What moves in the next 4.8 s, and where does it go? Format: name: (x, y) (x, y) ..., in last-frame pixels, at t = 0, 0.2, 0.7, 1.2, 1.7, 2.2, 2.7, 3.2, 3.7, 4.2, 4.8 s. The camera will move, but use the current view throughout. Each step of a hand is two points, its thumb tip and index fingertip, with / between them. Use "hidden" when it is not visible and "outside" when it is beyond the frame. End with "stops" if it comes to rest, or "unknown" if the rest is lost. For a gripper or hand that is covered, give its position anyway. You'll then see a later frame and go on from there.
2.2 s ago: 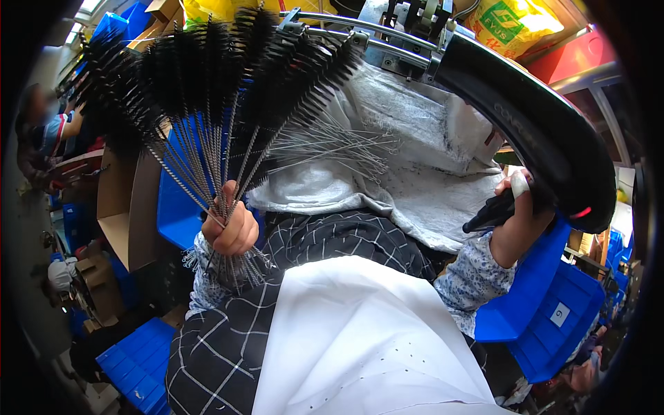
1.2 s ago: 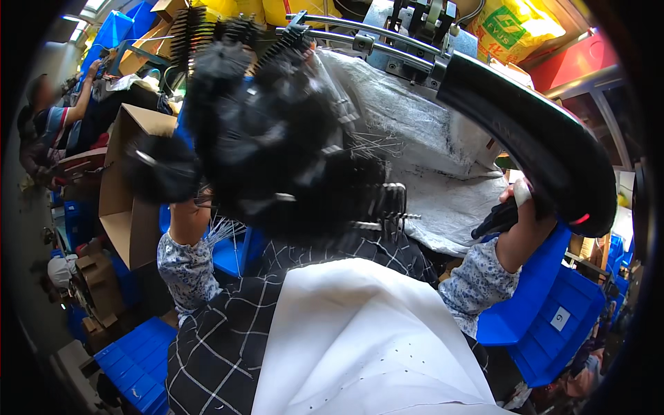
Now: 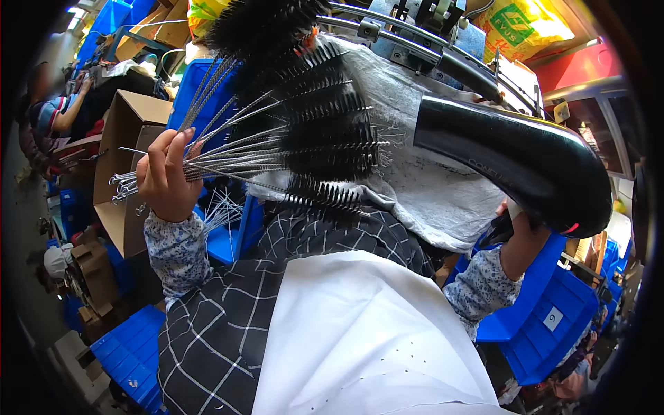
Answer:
black hair dryer: (524, 161) (524, 168) (521, 160) (542, 137) (533, 170) (530, 169) (614, 237) (542, 145) (527, 114) hidden hidden
bunch of black wire-handled brushes: (265, 130) (263, 121) (258, 121) (198, 70) (254, 77) (265, 81) (150, 84) (220, 68) (223, 58) (259, 101) (291, 113)
left hand: (197, 142)/(183, 129) (186, 145)/(175, 135) (192, 142)/(191, 118) (184, 144)/(193, 129) (244, 141)/(266, 118) (275, 164)/(273, 123) (240, 146)/(238, 136) (329, 103)/(314, 112) (357, 81)/(340, 82) (360, 126)/(359, 114) (247, 158)/(254, 132)
right hand: (517, 197)/(525, 183) (511, 208)/(527, 187) (508, 198)/(515, 184) (518, 182)/(525, 177) (523, 197)/(524, 196) (518, 201)/(518, 199) (596, 235)/(593, 232) (527, 144)/(527, 148) (534, 146)/(538, 152) (355, 164)/(357, 119) (337, 110)/(344, 94)

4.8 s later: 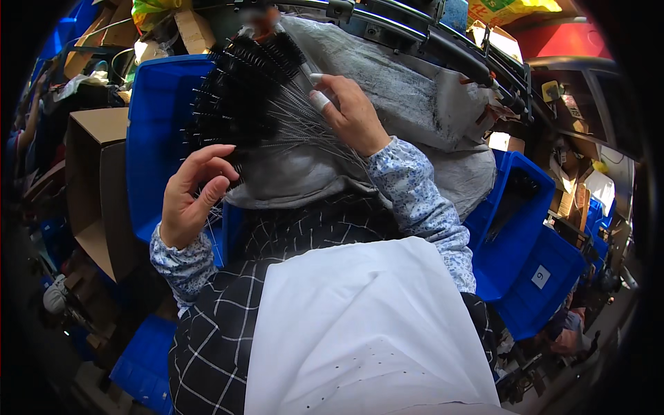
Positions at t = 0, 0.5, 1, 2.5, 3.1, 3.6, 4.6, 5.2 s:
black wire-handled brush: (303, 67) (314, 37) (330, 24) (459, 18) (456, 14) outside outside (479, 26)
black wire-handled brush: hidden hidden hidden (245, 102) (268, 102) (238, 107) (258, 111) (254, 93)
black cylindrical sliding machine carriage: (459, 57) (459, 57) (459, 57) (459, 57) (447, 49) (420, 34) (394, 26) (464, 60)
left hand: (227, 182)/(228, 148) (227, 61)/(228, 54) (245, 55)/(249, 39) (120, 84)/(129, 62) (150, 63)/(160, 46) (115, 85)/(125, 63) (128, 80)/(140, 60) (134, 57)/(146, 36)
right hand: (316, 100)/(322, 81) (316, 53)/(313, 26) outside (465, 20)/(468, 10) (468, 33)/(480, 23) (447, 19)/(458, 9) (427, 9)/outside (493, 32)/(495, 29)

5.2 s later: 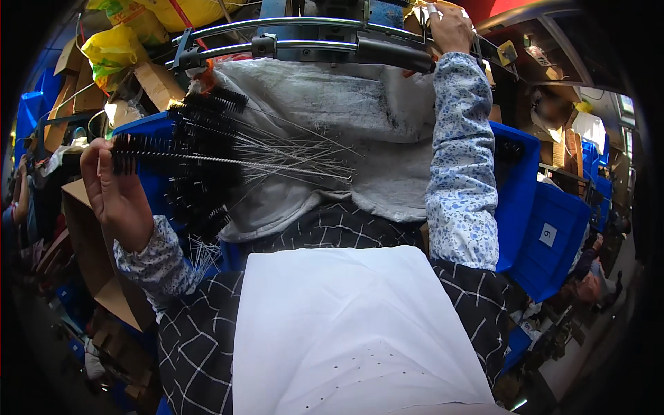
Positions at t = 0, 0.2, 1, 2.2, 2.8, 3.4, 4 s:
black wire-handled brush: (415, 6) (429, 10) (349, 143) stops
black wire-handled brush: (202, 159) (229, 133) (411, 17) (406, 2) outside outside (420, 5)
black wire-handled brush: hidden hidden (240, 106) (170, 141) (160, 171) (186, 147) (237, 106)
black cylindrical sliding machine carriage: (394, 53) (392, 53) (392, 53) (387, 51) (354, 44) (327, 46) (390, 52)
left hand: (102, 161)/(104, 140) (121, 115)/(130, 91) (209, 84)/(209, 80) (51, 140)/(59, 120) (47, 173)/(52, 155) (74, 137)/(87, 118) (143, 75)/(160, 65)
right hand: (426, 9)/(428, 6) (446, 19)/(443, 12) (408, 14)/(408, 7) (411, 22)/(423, 6) (384, 14)/outside (364, 11)/outside (443, 20)/(445, 12)

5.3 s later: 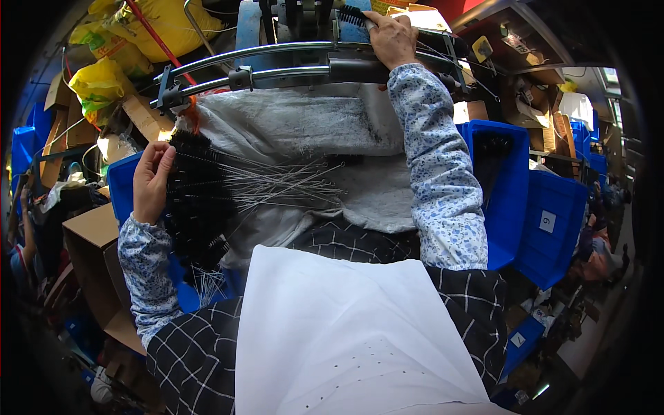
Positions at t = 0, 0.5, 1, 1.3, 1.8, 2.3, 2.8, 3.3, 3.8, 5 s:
black wire-handled brush: (373, 26) (377, 16) (350, 10) (327, 8) (345, 10) (406, 19) hidden hidden hidden hidden
black wire-handled brush: hidden (122, 181) (132, 196) (131, 199) (151, 182) (212, 153) (314, 115) (375, 26) (374, 24) (358, 12)
black wire-handled brush: hidden hidden hidden hidden hidden hidden hidden hidden (144, 172) (161, 179)
black cylindrical sliding machine carriage: (361, 71) (364, 71) (333, 67) (306, 70) (326, 68) (363, 70) (363, 70) (363, 70) (363, 70) (342, 68)
left hand: (170, 151)/(171, 150) (43, 202)/(33, 198) (35, 227)/(34, 207) (38, 230)/(37, 208) (64, 193)/(56, 177) (119, 138)/(127, 115) (201, 129)/(206, 118) (162, 176)/(164, 177) (62, 206)/(60, 192) (68, 198)/(62, 181)
right hand: (366, 24)/(366, 12) (385, 34)/(398, 18) (361, 28)/(369, 13) (337, 28)/(345, 12) (354, 28)/(361, 13) (427, 31)/(425, 23) (308, 113)/(302, 102) (371, 23)/(371, 13) (371, 23)/(368, 11) (369, 29)/(376, 13)

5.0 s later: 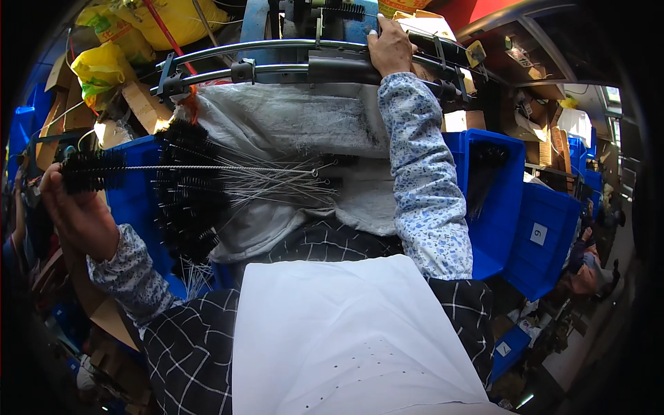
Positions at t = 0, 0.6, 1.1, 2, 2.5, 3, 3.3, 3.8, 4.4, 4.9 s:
black wire-handled brush: (363, 15) (319, 9) (373, 15) hidden hidden hidden hidden hidden hidden hidden
black wire-handled brush: (156, 168) (150, 175) (165, 167) (364, 52) (374, 27) (378, 15) (375, 15) (338, 10) (361, 14) (418, 50)
black wire-handled brush: hidden hidden hidden hidden hidden (122, 152) (131, 167) (131, 170) (145, 159) (208, 133)
black cylindrical sliding machine carriage: (343, 68) (289, 70) (355, 68) (358, 70) (358, 70) (358, 70) (355, 70) (319, 67) (341, 69) (364, 70)
left hand: (61, 181)/(57, 164) (50, 194)/(51, 178) (70, 176)/(75, 156) (181, 114)/(178, 102) (165, 141)/(165, 144) (48, 157)/(38, 152) (50, 169)/(39, 164) (51, 187)/(39, 178) (60, 166)/(52, 151) (109, 114)/(122, 96)
right hand: (373, 31)/(381, 16) (329, 25)/(333, 17) (378, 31)/(386, 19) (363, 50)/(362, 41) (371, 26)/(370, 19) (385, 22)/(377, 10) (381, 35)/(391, 19) (351, 28)/(360, 12) (370, 31)/(378, 16) (438, 57)/(432, 50)

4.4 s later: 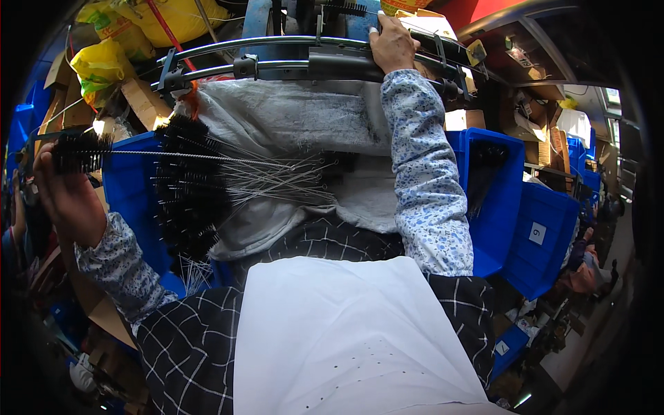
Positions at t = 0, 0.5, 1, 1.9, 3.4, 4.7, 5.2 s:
black wire-handled brush: (365, 12) (421, 50) hidden hidden hidden hidden hidden
black wire-handled brush: (145, 153) (211, 127) (356, 50) (387, 19) (394, 17) hidden hidden
black wire-handled brush: hidden hidden hidden (175, 160) (179, 123) (384, 28) (378, 18)
black cylindrical sliding machine carriage: (344, 66) (367, 68) (367, 68) (367, 68) (375, 68) (366, 69) (366, 69)
left hand: (59, 158)/(52, 143) (111, 106)/(124, 88) (185, 118)/(186, 115) (91, 137)/(98, 129) (76, 125)/(81, 105) (170, 170)/(169, 172) (54, 194)/(59, 175)
right hand: (374, 29)/(382, 15) (441, 57)/(435, 50) (354, 51)/(353, 41) (385, 28)/(393, 10) (409, 25)/(411, 17) (377, 24)/(378, 15) (379, 20)/(371, 8)

